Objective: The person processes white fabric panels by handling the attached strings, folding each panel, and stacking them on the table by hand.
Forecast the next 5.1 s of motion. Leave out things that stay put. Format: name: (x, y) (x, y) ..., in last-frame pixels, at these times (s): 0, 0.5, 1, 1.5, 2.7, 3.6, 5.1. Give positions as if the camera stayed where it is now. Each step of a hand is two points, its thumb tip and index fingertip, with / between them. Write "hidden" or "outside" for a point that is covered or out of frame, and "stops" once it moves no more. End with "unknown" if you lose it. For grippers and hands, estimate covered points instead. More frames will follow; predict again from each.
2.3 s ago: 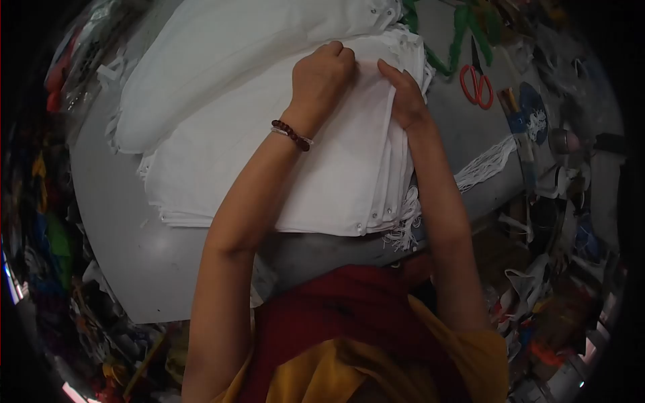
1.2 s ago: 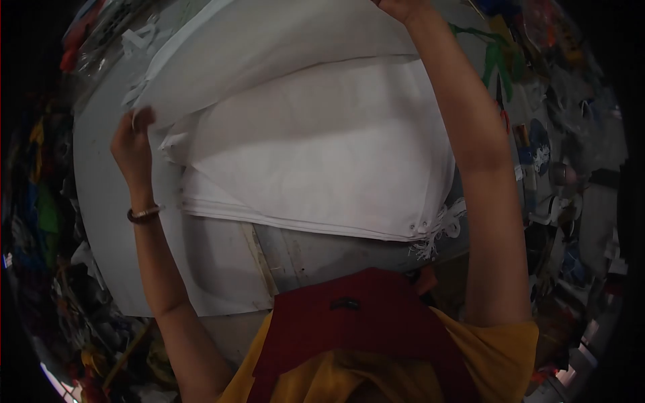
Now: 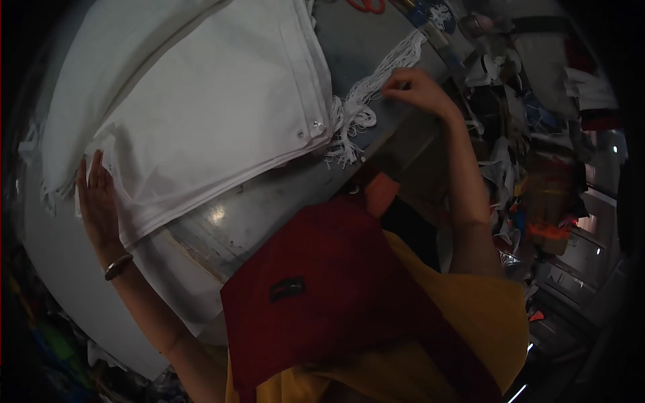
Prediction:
white fabric panel: (222, 111) (216, 117) (170, 144) (119, 158) (119, 158) (114, 136) (138, 150)
thin white string: hidden hidden hidden hidden (183, 130) (172, 131) (84, 195)
left hand: (76, 179)/(85, 158) (81, 205)/(89, 187) (80, 232)/(76, 216) (118, 247)/(145, 203) (187, 134)/(183, 134) (139, 146)/(134, 142) (78, 197)/(74, 196)
right hand: (387, 93)/(384, 90) (385, 97)/(386, 91) (363, 67)/(362, 63) (146, 252)/(128, 267) (197, 122)/(194, 121) (199, 145)/(203, 139) (146, 121)/(140, 121)

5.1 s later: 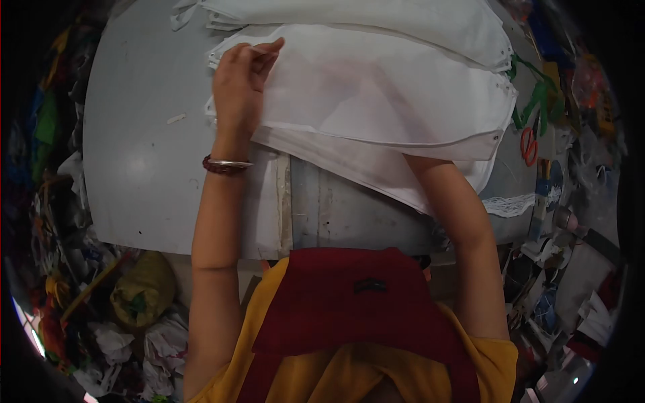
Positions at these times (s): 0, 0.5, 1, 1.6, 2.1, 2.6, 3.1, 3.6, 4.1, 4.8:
white fabric panel: (368, 96) (371, 99) (401, 115) (398, 104) (391, 108) (398, 111) (397, 113) (405, 108) outside (414, 3)
left hand: (262, 48)/(256, 41) (91, 142)/(94, 141) (477, 72)/(472, 67) (469, 83)/(464, 74) (464, 78)/(461, 72) (465, 78)/(465, 73) (463, 79)/(462, 78) (339, 131)/(337, 99) (216, 32)/(220, 26) (266, 50)/(257, 45)
right hand: (390, 85)/(377, 75) (493, 116)/(487, 111) (484, 89)/(476, 84) (493, 76)/(474, 74) (471, 88)/(466, 81) (478, 92)/(468, 84) (478, 92)/(469, 86) (485, 99)/(470, 100) (482, 0)/outside (504, 67)/(506, 52)

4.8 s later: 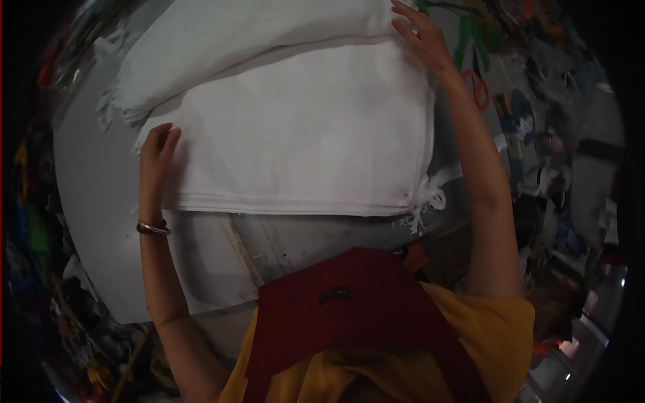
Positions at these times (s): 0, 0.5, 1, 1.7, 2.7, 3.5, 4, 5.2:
white fabric panel: (302, 136) (324, 134) (315, 124) (315, 124) (315, 124) (315, 124) (315, 124) (289, 115)
thin white string: hidden hidden hidden hidden (492, 249) (400, 176) (490, 132) hidden
left hand: (171, 128)/(166, 123) (199, 132)/(193, 119) (173, 142)/(165, 145) (277, 169)/(285, 164) (317, 203)/(327, 207) (373, 179)/(369, 177) (367, 229)/(356, 222) (371, 156)/(371, 149)
right hand: (403, 23)/(399, 5) (483, 153)/(481, 149) (436, 178)/(434, 172) (447, 189)/(449, 185) (581, 217)/(567, 217) (418, 169)/(406, 148) (573, 138)/(572, 134) (335, 152)/(330, 132)

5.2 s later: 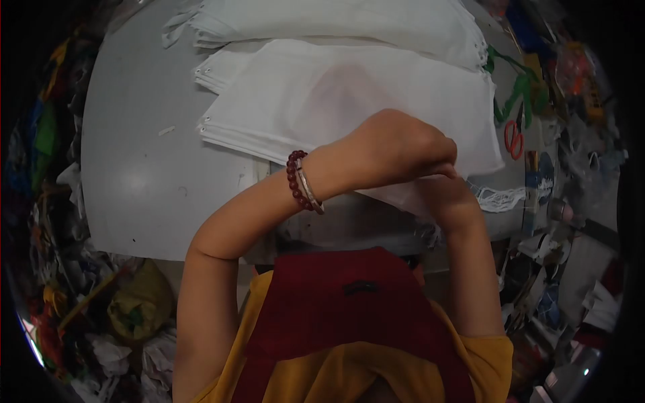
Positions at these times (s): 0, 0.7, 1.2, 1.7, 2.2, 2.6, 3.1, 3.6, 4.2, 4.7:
white fabric panel: (353, 101) (352, 105) (352, 107) (352, 114) (371, 118) (360, 124) (360, 127) (367, 120) (388, 85) (343, 10)
left hand: (442, 146)/(443, 141) (297, 82)/(299, 75) (297, 77)/(297, 77) (102, 166)/(104, 176) (432, 47)/(431, 46) (452, 79)/(449, 76) (453, 80)/(451, 79) (404, 101)/(407, 96) (278, 118)/(273, 95) (213, 12)/(205, 14)
right hand: (398, 141)/(398, 123) (407, 174)/(409, 154) (400, 170)/(400, 154) (473, 143)/(468, 131) (460, 93)/(453, 85) (477, 88)/(461, 80) (471, 88)/(461, 82) (474, 89)/(462, 83) (485, 39)/(468, 35) outside/(417, 2)

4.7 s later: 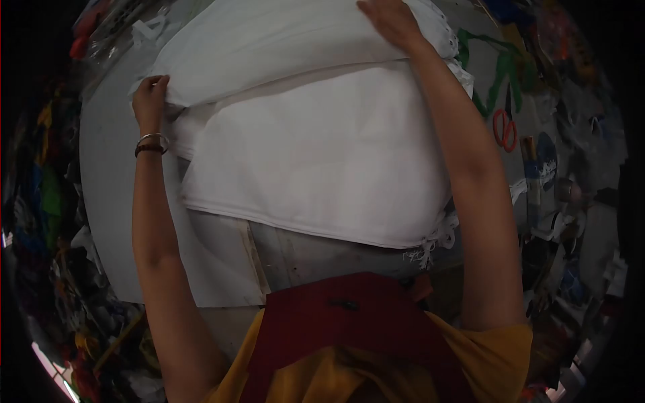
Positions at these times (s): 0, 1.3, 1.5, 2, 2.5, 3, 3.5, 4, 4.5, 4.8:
white fabric panel: (287, 38) (287, 59) stops
white fabric panel: (322, 156) (322, 156) (322, 156) (322, 156) (322, 156) (338, 143) (319, 154) (323, 152) stops
thin white string: hidden (441, 234) (508, 204) (448, 172) (479, 175) (489, 162) hidden hidden hidden (213, 170)
left hand: (163, 76)/(158, 79) (372, 252)/(416, 215) (370, 230)/(376, 233) (333, 190)/(331, 189) (402, 233)/(409, 215) (393, 195)/(385, 202) (401, 205)/(390, 196) (253, 157)/(253, 150) (249, 154)/(247, 153) (187, 160)/(187, 164)
right hand: (367, 2)/(358, 8) (376, 290)/(382, 287) (551, 188)/(555, 176) (532, 174)/(533, 164) (509, 167)/(503, 162) (551, 170)/(543, 163) (371, 238)/(367, 216) (375, 228)/(378, 206) (378, 228)/(381, 205) (386, 229)/(388, 207)

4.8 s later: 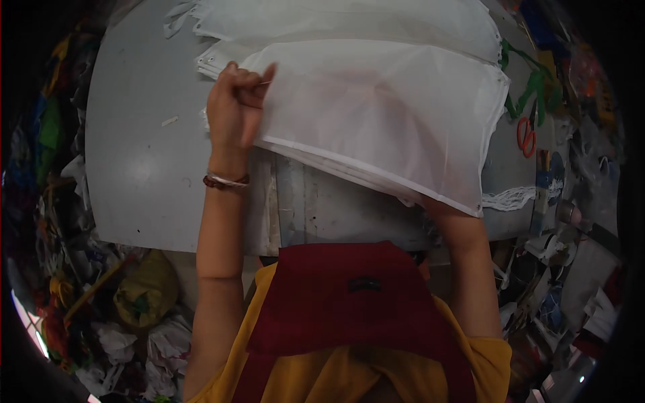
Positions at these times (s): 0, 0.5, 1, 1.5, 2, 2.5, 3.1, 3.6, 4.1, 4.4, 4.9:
white fabric panel: (363, 111) (365, 112) (367, 112) (342, 95) (339, 79) (371, 118) (373, 120) (371, 121) (363, 110) (357, 108) (352, 39)
left hand: (233, 70)/(232, 74) (93, 149)/(98, 146) (490, 94)/(477, 70) (434, 59)/(435, 52) (431, 50)/(438, 41) (469, 70)/(464, 69) (474, 78)/(472, 71) (473, 75)/(471, 72) (413, 41)/(410, 40) (350, 138)/(350, 99) (245, 56)/(249, 44)
right hand: (423, 188)/(426, 168) (489, 104)/(486, 97) (490, 86)/(478, 78) (461, 99)/(458, 88) (445, 62)/(442, 66) (483, 80)/(464, 70) (505, 84)/(482, 72) (492, 90)/(485, 76) (494, 92)/(488, 75) (488, 105)/(472, 95) (510, 0)/outside

